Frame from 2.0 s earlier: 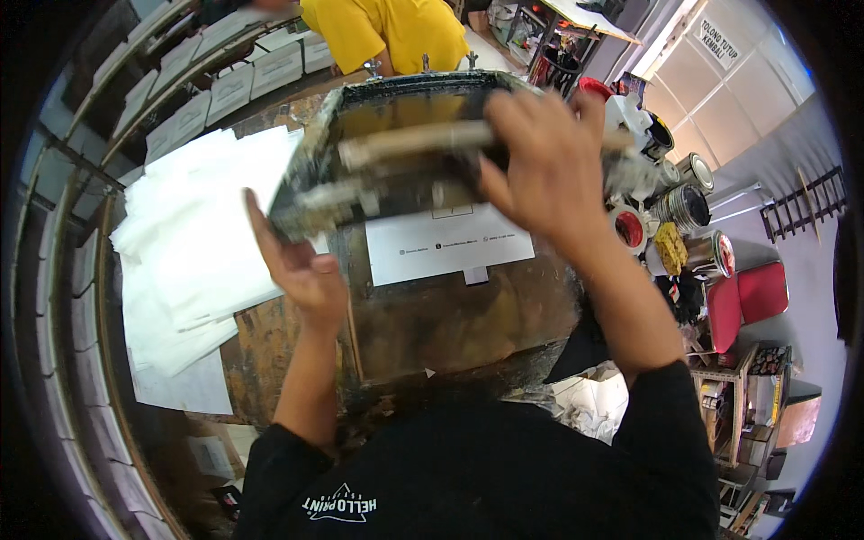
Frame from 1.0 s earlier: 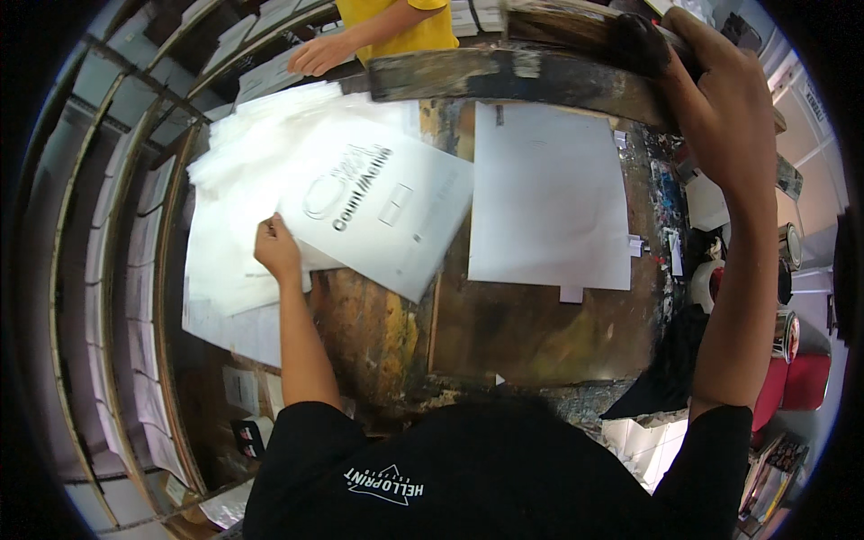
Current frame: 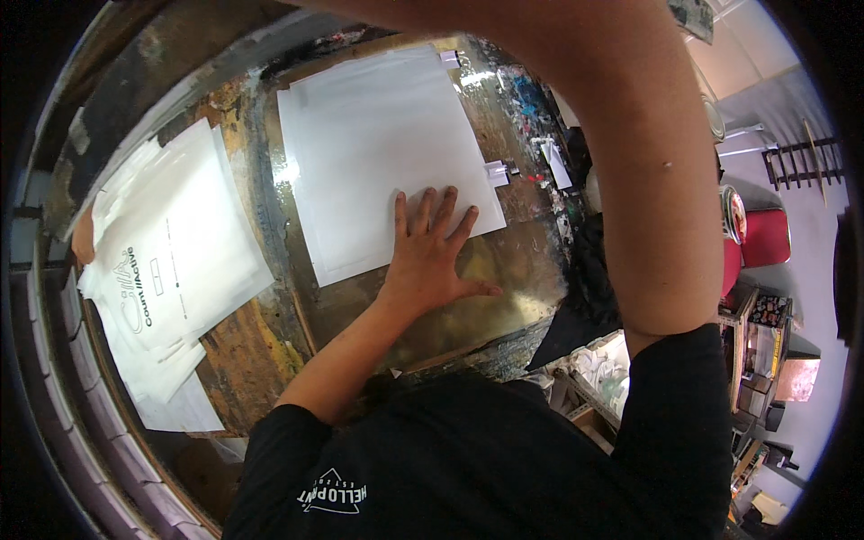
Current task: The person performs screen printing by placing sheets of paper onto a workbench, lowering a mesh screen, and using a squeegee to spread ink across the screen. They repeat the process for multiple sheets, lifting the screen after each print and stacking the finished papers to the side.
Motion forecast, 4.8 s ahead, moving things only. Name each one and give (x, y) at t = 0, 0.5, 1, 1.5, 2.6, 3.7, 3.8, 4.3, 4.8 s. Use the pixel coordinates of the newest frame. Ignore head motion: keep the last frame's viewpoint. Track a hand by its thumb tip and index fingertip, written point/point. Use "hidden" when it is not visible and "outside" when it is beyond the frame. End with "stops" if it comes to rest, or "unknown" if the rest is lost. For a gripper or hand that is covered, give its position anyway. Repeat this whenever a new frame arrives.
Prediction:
wooden mesh printing screen: (189, 67) (248, 77) (389, 162) (387, 168) (390, 169) (149, 129) (141, 126) (228, 116) (208, 129)
wooden squeegee: outside outside (378, 87) (365, 67) (417, 237) hidden hidden outside (205, 61)
white paper sheet: (389, 162) (380, 172) hidden hidden hidden (378, 162) (333, 194) (155, 287) (155, 287)
white paper sheet: hidden hidden hidden hidden hidden hidden hidden (217, 216) (379, 166)
left hand: (496, 292)/(470, 208) (429, 249)/(365, 174) (359, 325)/(286, 282) (361, 339)/(286, 290) (344, 310)/(280, 274) (266, 114)/(263, 114) (220, 176)/(219, 181) (156, 298)/(123, 306) (471, 281)/(437, 199)
right hand: outside outside (389, 95)/(372, 75) (373, 70)/(355, 51) (423, 244)/(409, 225) unknown

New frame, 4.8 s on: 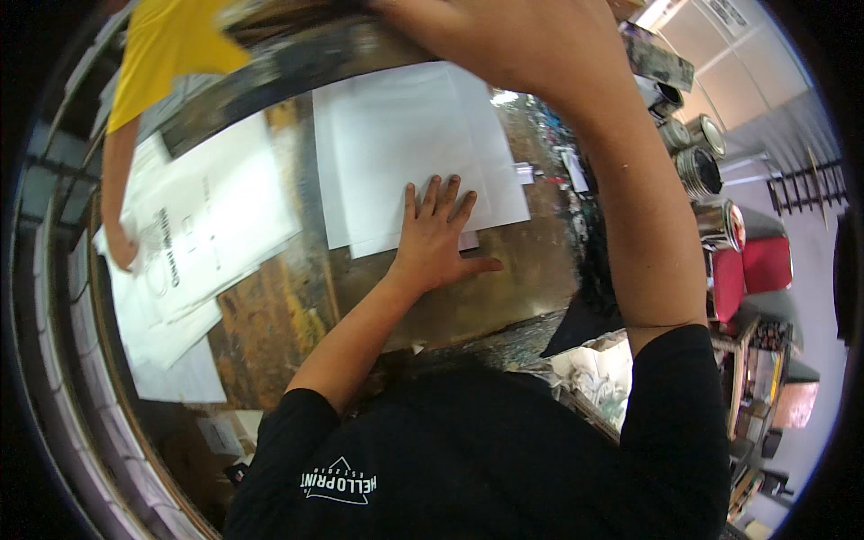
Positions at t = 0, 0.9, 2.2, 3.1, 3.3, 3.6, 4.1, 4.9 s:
wooden mesh printing screen: (337, 61) (431, 132) (428, 157) outside outside (314, 32) (365, 60) (404, 106)
wooden squeegee: (351, 11) (441, 82) (421, 90) outside outside outside outside (449, 94)
white paper sheet: (421, 155) (437, 217) hidden (428, 157) (424, 149) (327, 187) (92, 289) (92, 289)
white paper sheet: hidden hidden hidden hidden hidden hidden (238, 186) (428, 156)
left hand: (494, 269)/(468, 192) (333, 217)/(273, 163) (382, 306)/(314, 252) (349, 92)/(338, 87) (333, 89)/(327, 94) (222, 190)/(223, 195) (253, 255)/(215, 224) (523, 285)/(508, 205)
right hand: outside (403, 97)/(439, 55) (429, 100)/(410, 69) outside outside outside outside unknown

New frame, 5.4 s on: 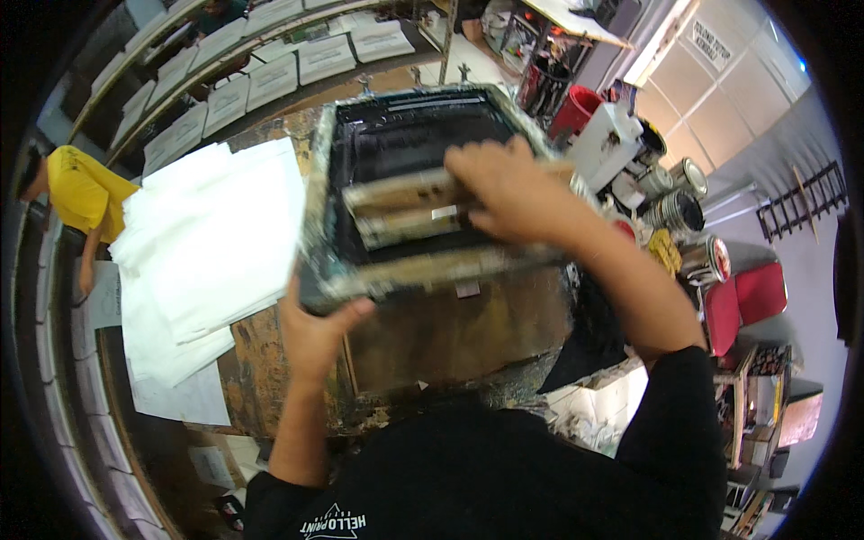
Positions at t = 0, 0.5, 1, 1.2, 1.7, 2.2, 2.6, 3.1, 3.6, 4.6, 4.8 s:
wooden mesh printing screen: (435, 186) (431, 209) (429, 214) (434, 214) (440, 207) (390, 100) (380, 84) (375, 124) (392, 134) (398, 94) (389, 113)
wooden squeegee: (456, 196) (420, 114) (431, 156) (442, 206) (461, 262) (429, 64) (438, 69) (447, 75) (443, 81) (414, 84) (409, 84)
white paper sheet: hidden hidden hidden hidden hidden (436, 213) (416, 219) (233, 289) (101, 336) stops
white paper sheet: hidden hidden hidden hidden hidden hidden hidden hidden (280, 216) (436, 211) (442, 212)
left hand: (364, 304)/(306, 249) (393, 353)/(331, 299) (392, 348)/(337, 297) (392, 342)/(338, 294) (389, 323)/(334, 281) (339, 147)/(334, 143) (314, 165)/(311, 169) (163, 345)/(161, 348) (310, 243)/(303, 250) (521, 318)/(506, 247) (478, 267)/(440, 209)
right hand: (470, 210)/(454, 167) (426, 122)/(415, 104) (434, 163)/(424, 144) (448, 211)/(439, 196) (446, 278)/(453, 252) (410, 39)/(469, 62) (418, 13)/(472, 47) (435, 78)/(456, 38) (396, 66)/(455, 74) (412, 33)/(471, 73) (407, 53)/(465, 75)

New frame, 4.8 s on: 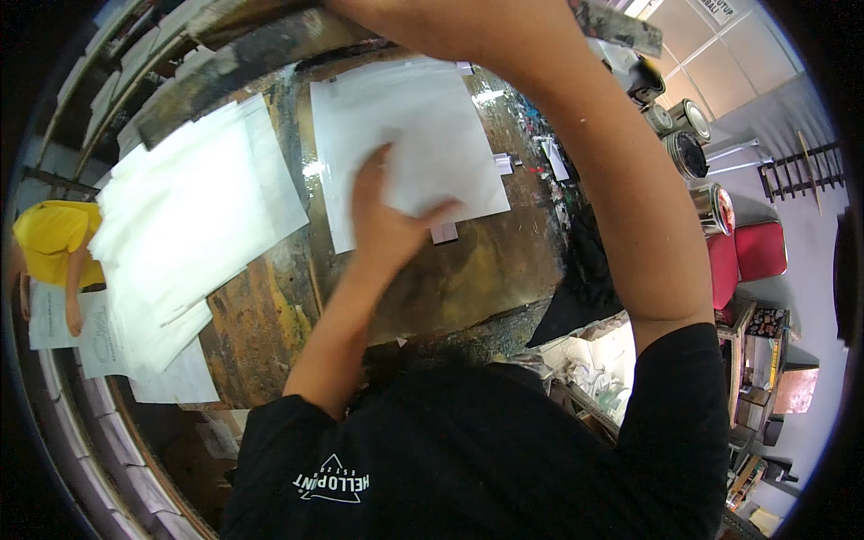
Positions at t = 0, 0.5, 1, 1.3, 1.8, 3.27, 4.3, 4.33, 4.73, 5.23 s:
wooden mesh printing screen: (311, 43) (405, 151) (404, 154) (407, 154) (388, 134) (322, 28) (301, 28) (289, 30) (349, 20) (409, 149)
wooden squeegee: (331, 7) (436, 211) (398, 101) (387, 64) (438, 179) outside outside outside outside (410, 101)
white paper sheet: hidden hidden hidden hidden hidden (227, 188) (405, 156) (406, 156) (405, 155) hidden
left hand: (453, 209)/(406, 148) (364, 289)/(306, 250) (366, 307)/(308, 262) (365, 307)/(301, 258) (326, 258)/(260, 219) (241, 264)/(192, 252) (512, 269)/(488, 195) (510, 269)/(486, 197) (473, 218)/(425, 162) (364, 294)/(298, 250)
right hand: outside (449, 210)/(431, 189) (408, 104)/(389, 83) (396, 68)/(379, 54) (440, 194)/(435, 157) outside outside outside outside (418, 108)/(402, 84)

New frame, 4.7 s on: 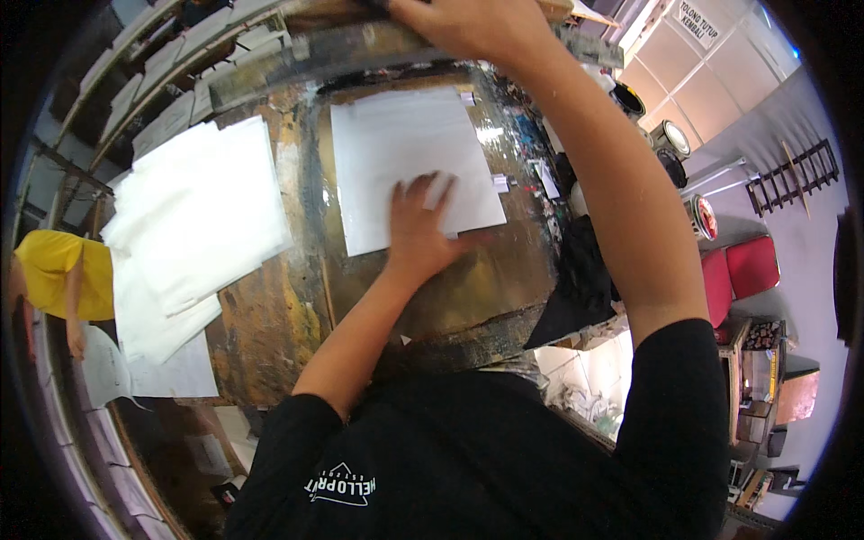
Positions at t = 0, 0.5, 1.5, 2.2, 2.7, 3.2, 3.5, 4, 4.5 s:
wooden mesh printing screen: (385, 47) (417, 168) (417, 172) (387, 98) (377, 4) (369, 29) (362, 30) (360, 33) (358, 36)
wooden squeegee: (412, 7) (420, 126) (433, 202) (427, 57) hidden hidden hidden hidden hidden
white paper sheet: (416, 169) hidden hidden (408, 168) (406, 125) (210, 243) (114, 380) stops
white paper sheet: hidden hidden hidden hidden hidden hidden (238, 189) (412, 170) (414, 169)
left hand: (474, 226)/(433, 176) (371, 298)/(312, 253) (371, 301)/(320, 261) (286, 154)/(271, 148) (321, 127)/(316, 128) (160, 314)/(163, 323) (286, 271)/(251, 231) (497, 269)/(473, 198) (502, 270)/(484, 196)
right hand: outside/(437, 12) (426, 133)/(414, 110) (437, 203)/(428, 196) (401, 67)/(433, 42) outside outside outside unknown

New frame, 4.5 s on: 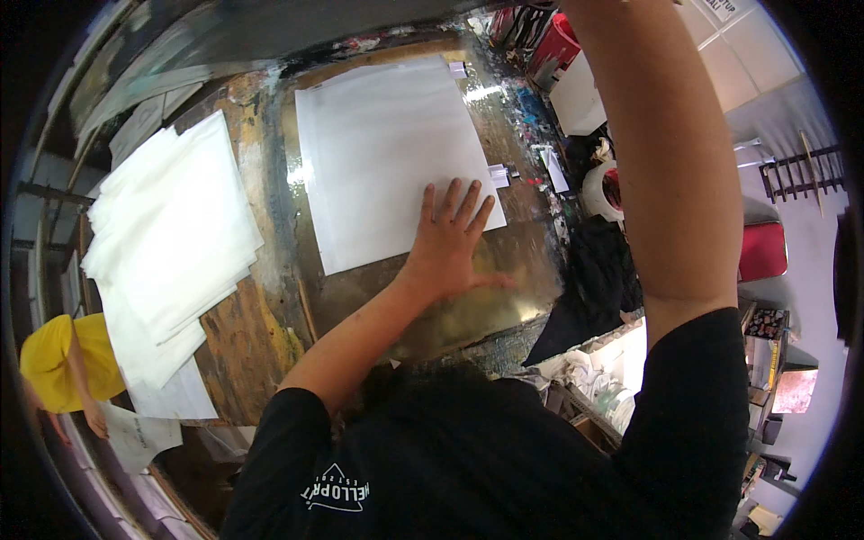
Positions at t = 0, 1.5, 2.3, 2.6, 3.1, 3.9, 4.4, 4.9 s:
wooden mesh printing screen: (270, 30) (401, 167) outside outside outside hidden hidden (389, 158)
wooden squeegee: hidden (378, 82) hidden hidden hidden hidden hidden (418, 168)
white paper sheet: (396, 162) hidden (394, 161) (398, 159) (235, 260) (156, 458) stops
white paper sheet: hidden hidden hidden hidden (183, 177) (394, 161) (398, 160) hidden
left hand: (501, 278)/(480, 192) (357, 326)/(288, 275) (278, 115)/(269, 105) (317, 100)/(313, 94) (163, 327)/(169, 327) (500, 280)/(473, 199) (508, 281)/(487, 197) (340, 303)/(272, 253)

